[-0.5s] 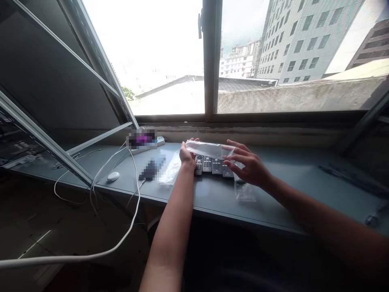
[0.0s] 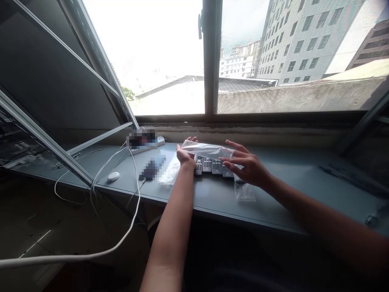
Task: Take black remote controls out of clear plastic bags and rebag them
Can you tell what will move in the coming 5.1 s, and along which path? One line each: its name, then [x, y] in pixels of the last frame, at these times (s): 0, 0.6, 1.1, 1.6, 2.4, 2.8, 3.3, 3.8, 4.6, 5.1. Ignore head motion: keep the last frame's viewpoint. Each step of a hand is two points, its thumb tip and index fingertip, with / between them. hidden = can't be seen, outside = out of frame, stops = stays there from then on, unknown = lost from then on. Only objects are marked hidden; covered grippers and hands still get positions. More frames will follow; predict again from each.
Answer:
black remote control: [227, 169] [227, 169] [227, 169] [226, 165] [232, 158] [232, 154] [238, 150] [239, 147] stops
clear plastic bag: [209, 150] [210, 148] [201, 146] stops
left hand: [178, 144]/[189, 136] [202, 139]/[211, 137] [189, 140]/[197, 134] stops
right hand: [226, 166]/[218, 163] [224, 167]/[217, 154] [226, 162]/[221, 148] [222, 182]/[218, 163] [228, 163]/[223, 156] [233, 151]/[230, 152] [241, 141]/[239, 147] [238, 154]/[237, 149] [242, 141]/[235, 146] [242, 143]/[233, 147]

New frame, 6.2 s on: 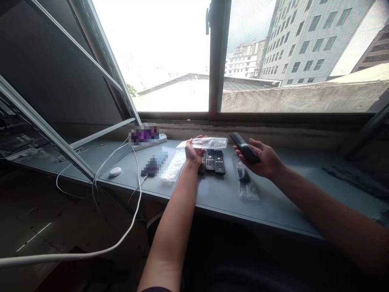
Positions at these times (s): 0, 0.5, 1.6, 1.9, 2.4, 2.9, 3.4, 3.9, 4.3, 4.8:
clear plastic bag: [204, 143] [204, 143] [204, 143] [204, 143] [203, 142] [196, 139] [199, 140] [199, 140] [199, 139] [196, 137]
left hand: [193, 138]/[201, 133] [193, 139]/[201, 134] [192, 138]/[200, 133] [193, 138]/[200, 134] [194, 137]/[198, 134] [191, 139]/[189, 134] [196, 138]/[195, 134] [197, 138]/[197, 135] [196, 138]/[197, 135] [195, 135]/[193, 133]
right hand: [248, 141]/[241, 142] [248, 140]/[240, 142] [247, 143]/[240, 143] [245, 144]/[239, 142] [239, 150]/[240, 147] [236, 153]/[240, 147] [241, 143]/[240, 145] [244, 144]/[242, 144] [232, 156]/[231, 151] [237, 148]/[237, 146]

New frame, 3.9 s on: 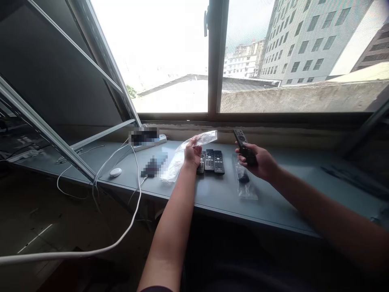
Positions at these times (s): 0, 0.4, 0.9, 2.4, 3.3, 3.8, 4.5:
black remote control: [244, 147] [241, 152] [240, 144] [226, 150] [221, 147] [219, 144] [219, 143]
clear plastic bag: [198, 140] [198, 139] [195, 138] [198, 139] [197, 135] [200, 135] [205, 136]
left hand: [196, 138]/[196, 136] [195, 138]/[196, 136] [194, 136]/[193, 134] [208, 137]/[206, 137] [213, 138]/[212, 139] [218, 141]/[215, 142] [206, 135]/[205, 135]
right hand: [243, 145]/[240, 145] [231, 156]/[230, 151] [236, 149]/[235, 146] [230, 154]/[227, 150] [229, 153]/[229, 153] stops

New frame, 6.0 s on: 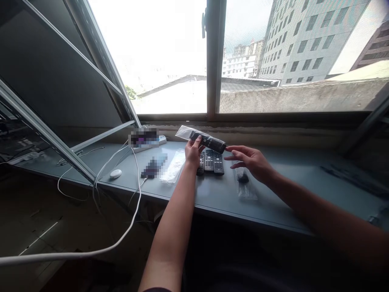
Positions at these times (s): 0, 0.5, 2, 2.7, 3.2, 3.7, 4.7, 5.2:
black remote control: [208, 141] [207, 141] [204, 138] [204, 138] [206, 145] [203, 142] [224, 152] [238, 153]
clear plastic bag: [201, 138] [199, 137] [209, 140] [210, 142] [211, 145] [210, 143] [226, 160] [243, 153]
left hand: [202, 135]/[199, 136] [202, 135]/[198, 136] [216, 141]/[212, 144] [215, 140]/[211, 142] [199, 135]/[200, 141] [197, 137]/[196, 138] [214, 138]/[215, 138] [206, 134]/[211, 137]
right hand: [231, 151]/[227, 149] [230, 151]/[227, 149] [230, 154]/[221, 147] [232, 150]/[223, 149] [238, 144]/[225, 150] [241, 141]/[229, 148] [228, 157]/[223, 153] [232, 156]/[231, 149]

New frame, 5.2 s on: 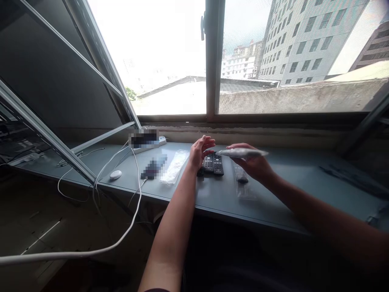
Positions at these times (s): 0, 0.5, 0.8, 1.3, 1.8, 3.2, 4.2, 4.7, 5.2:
black remote control: [237, 153] [234, 155] [235, 167] [232, 171] stops
clear plastic bag: [243, 153] [236, 160] [236, 170] [233, 175] [234, 178] stops
clear plastic bag: hidden hidden hidden hidden [175, 166] [173, 168] [173, 162] [193, 142] [206, 156]
left hand: [206, 135]/[211, 138] [204, 137]/[208, 140] [206, 137]/[209, 141] [205, 139]/[209, 142] [203, 151]/[202, 150] [197, 152]/[189, 154] [193, 150]/[181, 140] [193, 145]/[188, 129] [219, 154]/[222, 153]
right hand: [231, 157]/[230, 150] [231, 153]/[234, 138] [229, 164]/[225, 158] [227, 166]/[226, 168] [228, 165]/[226, 161] [228, 167]/[225, 163] [228, 167]/[225, 163] [228, 167]/[225, 163] [228, 160]/[223, 152]

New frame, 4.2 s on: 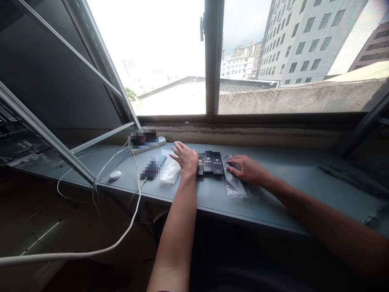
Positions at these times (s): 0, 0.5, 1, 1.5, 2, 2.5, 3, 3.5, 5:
clear plastic bag: [173, 162] [192, 143] [205, 156] stops
left hand: [193, 150]/[180, 141] [192, 145]/[188, 130] [218, 154]/[222, 153] [225, 156]/[227, 155] [223, 154]/[227, 153] [223, 153]/[226, 152] [226, 154]/[226, 156] stops
right hand: [227, 167]/[224, 163] [227, 167]/[225, 164] [227, 160]/[222, 152] [230, 158]/[225, 153] [232, 155]/[226, 149] [231, 157]/[226, 154] [231, 156]/[227, 152] [228, 159]/[223, 154] [228, 160]/[222, 156]

